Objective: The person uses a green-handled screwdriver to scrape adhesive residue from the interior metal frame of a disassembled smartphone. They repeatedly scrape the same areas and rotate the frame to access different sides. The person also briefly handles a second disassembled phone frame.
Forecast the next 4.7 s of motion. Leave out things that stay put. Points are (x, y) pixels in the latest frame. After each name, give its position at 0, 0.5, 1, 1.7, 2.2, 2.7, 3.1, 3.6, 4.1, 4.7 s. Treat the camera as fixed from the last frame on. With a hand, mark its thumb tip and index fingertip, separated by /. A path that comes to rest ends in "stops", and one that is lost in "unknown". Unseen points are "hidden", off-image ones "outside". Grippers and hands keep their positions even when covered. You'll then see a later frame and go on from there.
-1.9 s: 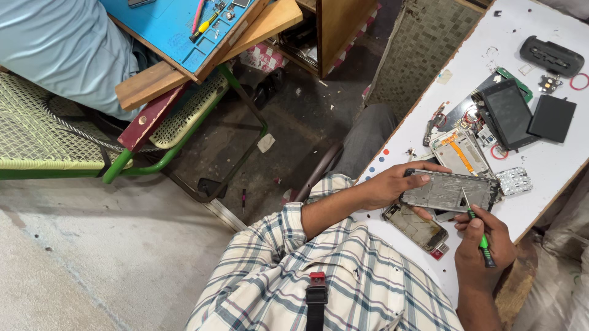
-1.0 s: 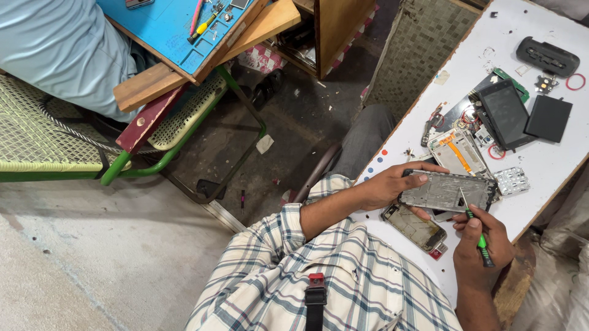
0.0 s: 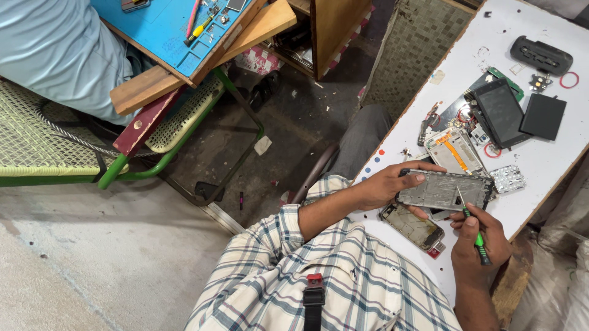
grey metal smartphone frame: (445, 191) (445, 191) (444, 191) (445, 191) (445, 191) (446, 190) (445, 191) (445, 190) (443, 211) (466, 200)
green-handled screwdriver: (476, 234) (476, 233) (476, 234) (478, 234) (478, 234) (478, 233) (478, 234) (476, 234) (502, 236) (518, 239)
left hand: (425, 177)/(444, 173) (425, 176)/(443, 173) (425, 176)/(443, 173) (427, 175)/(444, 173) (426, 177)/(443, 173) (426, 176)/(444, 173) (426, 176)/(444, 173) (426, 176)/(442, 173) (428, 190)/(446, 190) (289, 95)/(320, 74)
right hand: (472, 215)/(468, 208) (471, 215)/(470, 206) (471, 216)/(470, 204) (471, 216)/(470, 208) (472, 216)/(471, 205) (473, 215)/(470, 208) (471, 215)/(470, 207) (471, 216)/(468, 209) (486, 229)/(494, 211) (508, 225)/(510, 216)

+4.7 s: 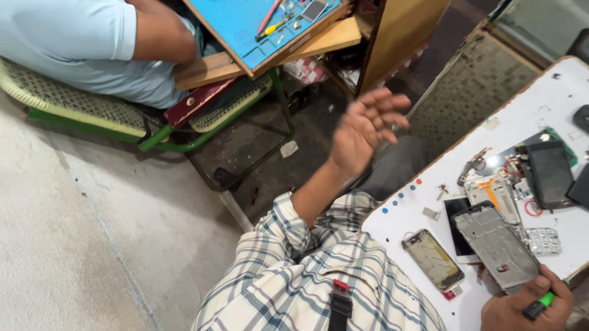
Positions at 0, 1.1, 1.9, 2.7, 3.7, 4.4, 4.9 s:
grey metal smartphone frame: (497, 248) (482, 246) (485, 247) (482, 246) stops
green-handled screwdriver: (547, 300) (532, 296) (535, 296) (531, 293) (535, 291) stops
left hand: (354, 104)/(387, 92) (282, 106)/(317, 84) (287, 107)/(322, 87) (290, 106)/(326, 87) (309, 105)/(343, 95) (401, 184)/(394, 171) (402, 183)/(395, 171)
right hand: (539, 282)/(542, 275) (523, 280)/(529, 272) (527, 282)/(529, 275) (524, 277)/(526, 272) (524, 278)/(525, 272) (524, 274)/(525, 265) (523, 274)/(523, 266)

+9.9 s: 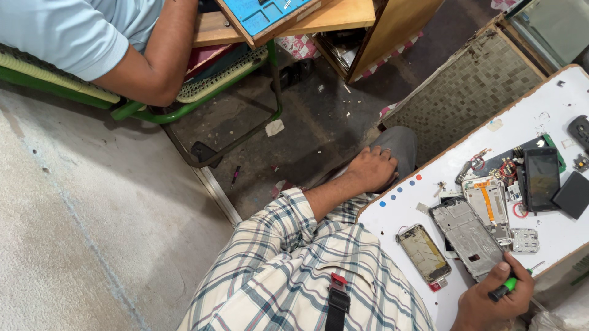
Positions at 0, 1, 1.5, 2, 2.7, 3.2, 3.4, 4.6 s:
grey metal smartphone frame: (467, 239) (467, 240) (466, 240) (466, 240) (466, 240) (464, 239) (466, 240) (485, 240)
green-handled screwdriver: (512, 282) (513, 282) (513, 282) (513, 283) (512, 283) (511, 282) (510, 282) (524, 289)
left hand: (395, 177)/(388, 164) (395, 177)/(388, 164) (394, 177)/(388, 164) (395, 177)/(388, 165) (395, 177)/(388, 165) (394, 176)/(387, 164) (395, 176)/(388, 164) (404, 149)/(404, 133)
right hand: (505, 270)/(501, 264) (505, 270)/(502, 264) (505, 270)/(503, 264) (505, 270)/(503, 264) (504, 270)/(502, 264) (503, 265)/(502, 260) (503, 265)/(502, 260) (502, 263)/(521, 267)

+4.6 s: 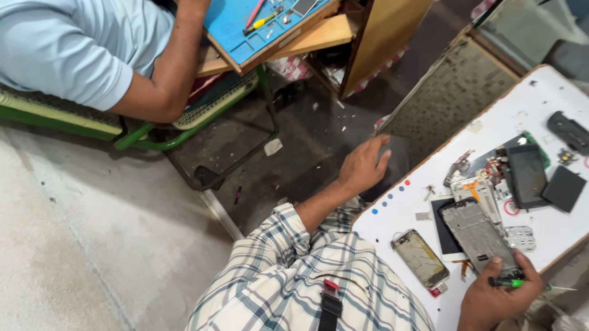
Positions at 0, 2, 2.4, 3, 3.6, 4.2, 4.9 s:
grey metal smartphone frame: (478, 238) (453, 248) (453, 248) (454, 246) (454, 252) stops
green-handled screwdriver: (521, 283) (506, 282) (505, 282) (512, 290) (508, 286) (509, 286) (513, 287)
right hand: (497, 260)/(515, 262) (490, 262)/(505, 259) (491, 262)/(507, 259) (502, 263)/(516, 267) (487, 269)/(507, 265) (483, 267)/(502, 262) (490, 264)/(507, 263)

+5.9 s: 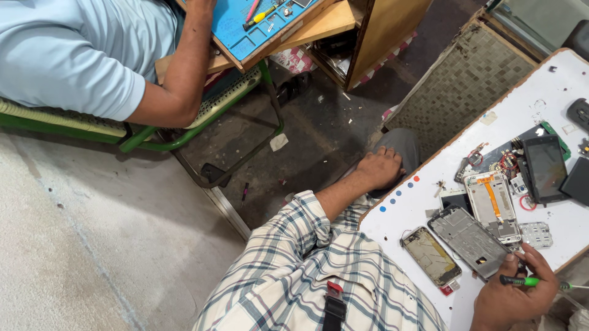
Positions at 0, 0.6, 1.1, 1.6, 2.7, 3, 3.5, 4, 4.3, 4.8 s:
grey metal smartphone frame: (469, 243) (471, 244) (471, 242) (490, 251) (466, 190) (476, 207) (471, 213) (471, 213) (469, 213) (458, 216)
green-handled screwdriver: (534, 282) (538, 283) (537, 282) (549, 294) (535, 276) (514, 268) (504, 262) (511, 263) (506, 264) (497, 265)
left hand: (404, 173)/(394, 159) (403, 172)/(395, 158) (403, 172)/(394, 157) (408, 142)/(411, 139) (430, 168)/(449, 165) (455, 183)/(465, 180) (455, 188)/(464, 186) (456, 188)/(463, 184) (452, 191)/(462, 185) (445, 193)/(455, 190)
right hand: (510, 257)/(528, 260) (514, 257)/(531, 262) (513, 258)/(526, 261) (533, 263)/(554, 272) (549, 291)/(531, 255) (501, 251)/(517, 248) (492, 239)/(504, 238) (501, 241)/(507, 240) (495, 246)/(502, 244) (481, 244)/(487, 243)

